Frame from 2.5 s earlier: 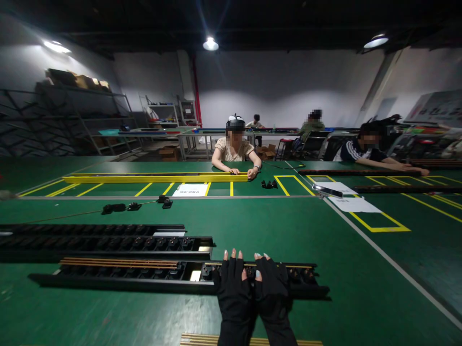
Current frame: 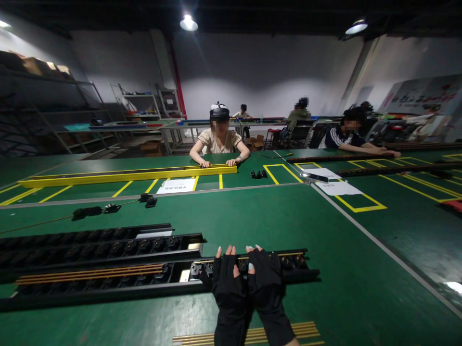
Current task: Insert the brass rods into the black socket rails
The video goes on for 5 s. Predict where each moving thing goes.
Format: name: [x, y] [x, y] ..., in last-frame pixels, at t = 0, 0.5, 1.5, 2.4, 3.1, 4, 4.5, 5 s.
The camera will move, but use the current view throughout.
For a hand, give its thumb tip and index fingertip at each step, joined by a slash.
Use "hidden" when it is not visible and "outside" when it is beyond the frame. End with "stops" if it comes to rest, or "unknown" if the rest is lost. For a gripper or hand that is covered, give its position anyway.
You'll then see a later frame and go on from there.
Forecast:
right hand: [254, 265]/[247, 249] [253, 265]/[247, 250] [268, 260]/[263, 247] [287, 257]/[286, 244] [285, 258]/[282, 244] [273, 260]/[267, 247] [267, 262]/[261, 246] [259, 263]/[253, 248]

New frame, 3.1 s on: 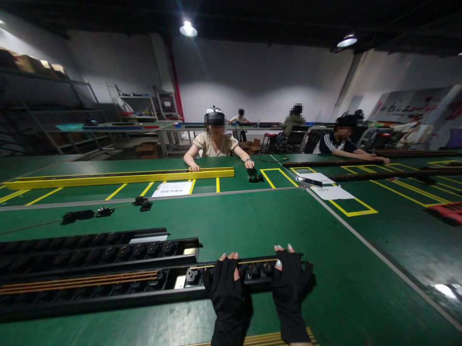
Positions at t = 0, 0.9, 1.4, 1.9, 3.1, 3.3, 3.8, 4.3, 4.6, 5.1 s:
left hand: [231, 270]/[237, 255] [231, 270]/[237, 255] [232, 270]/[236, 255] [232, 270]/[236, 255] [239, 272]/[241, 256] [238, 272]/[237, 257] [215, 272]/[217, 255] [204, 270]/[207, 255] [195, 272]/[197, 256] [186, 274]/[191, 258]
right hand: [281, 262]/[279, 249] [269, 265]/[264, 252] [263, 266]/[258, 250] [256, 268]/[249, 252] [247, 272]/[240, 256] stops

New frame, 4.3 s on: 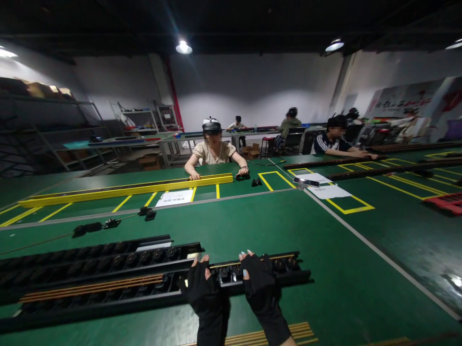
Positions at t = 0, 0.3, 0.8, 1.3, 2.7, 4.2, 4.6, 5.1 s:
left hand: [205, 272]/[207, 258] [196, 274]/[198, 260] [188, 276]/[192, 262] [217, 273]/[223, 259] stops
right hand: [247, 272]/[239, 257] [247, 272]/[240, 257] [248, 272]/[239, 257] [248, 272]/[240, 257] [278, 259]/[275, 250] [267, 262]/[263, 251] [262, 264]/[258, 251] [255, 270]/[248, 254]

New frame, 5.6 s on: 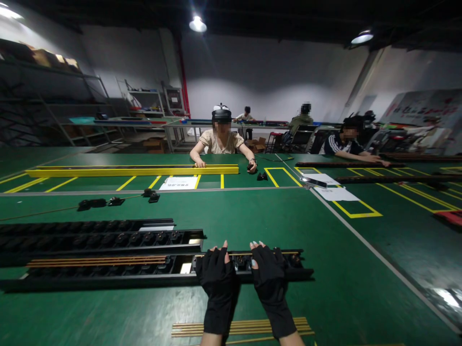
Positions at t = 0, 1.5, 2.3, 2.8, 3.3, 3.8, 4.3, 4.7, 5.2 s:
left hand: [224, 255]/[226, 243] [233, 258]/[236, 248] [241, 260]/[245, 247] [240, 261]/[244, 247] [241, 260]/[245, 248] [241, 260]/[244, 248] [237, 260]/[234, 247] [219, 259]/[223, 247] [210, 257]/[214, 245]
right hand: [257, 261]/[251, 245] [250, 260]/[244, 245] [249, 260]/[244, 248] [247, 260]/[244, 248] [245, 260]/[243, 247] [246, 260]/[243, 248] [251, 261]/[245, 247] stops

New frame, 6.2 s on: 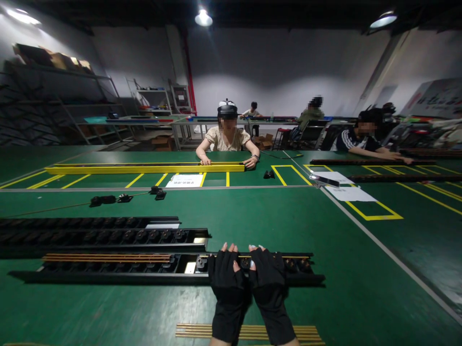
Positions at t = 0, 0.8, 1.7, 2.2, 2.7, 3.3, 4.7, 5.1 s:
left hand: [232, 263]/[237, 248] [243, 264]/[248, 249] [242, 264]/[249, 248] [242, 264]/[249, 249] [244, 264]/[249, 246] [244, 262]/[249, 247] [248, 262]/[249, 248] [249, 262]/[251, 249]
right hand: [257, 263]/[251, 250] [264, 264]/[258, 249] [283, 260]/[276, 250] [285, 258]/[280, 247] [295, 259]/[292, 244] [280, 258]/[276, 245] [259, 260]/[254, 245] [258, 261]/[252, 247]

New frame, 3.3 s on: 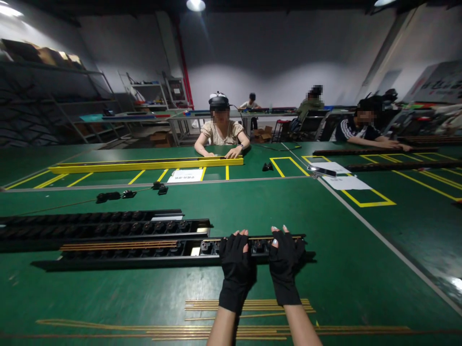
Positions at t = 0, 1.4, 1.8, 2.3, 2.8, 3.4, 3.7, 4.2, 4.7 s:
left hand: [243, 247]/[248, 233] [247, 246]/[248, 234] [248, 246]/[249, 234] [232, 246]/[235, 232] [216, 244]/[220, 232] [212, 243]/[216, 232] [217, 243]/[221, 231] [226, 244]/[230, 233] [240, 245]/[240, 232]
right hand: [276, 242]/[273, 231] [257, 244]/[252, 231] stops

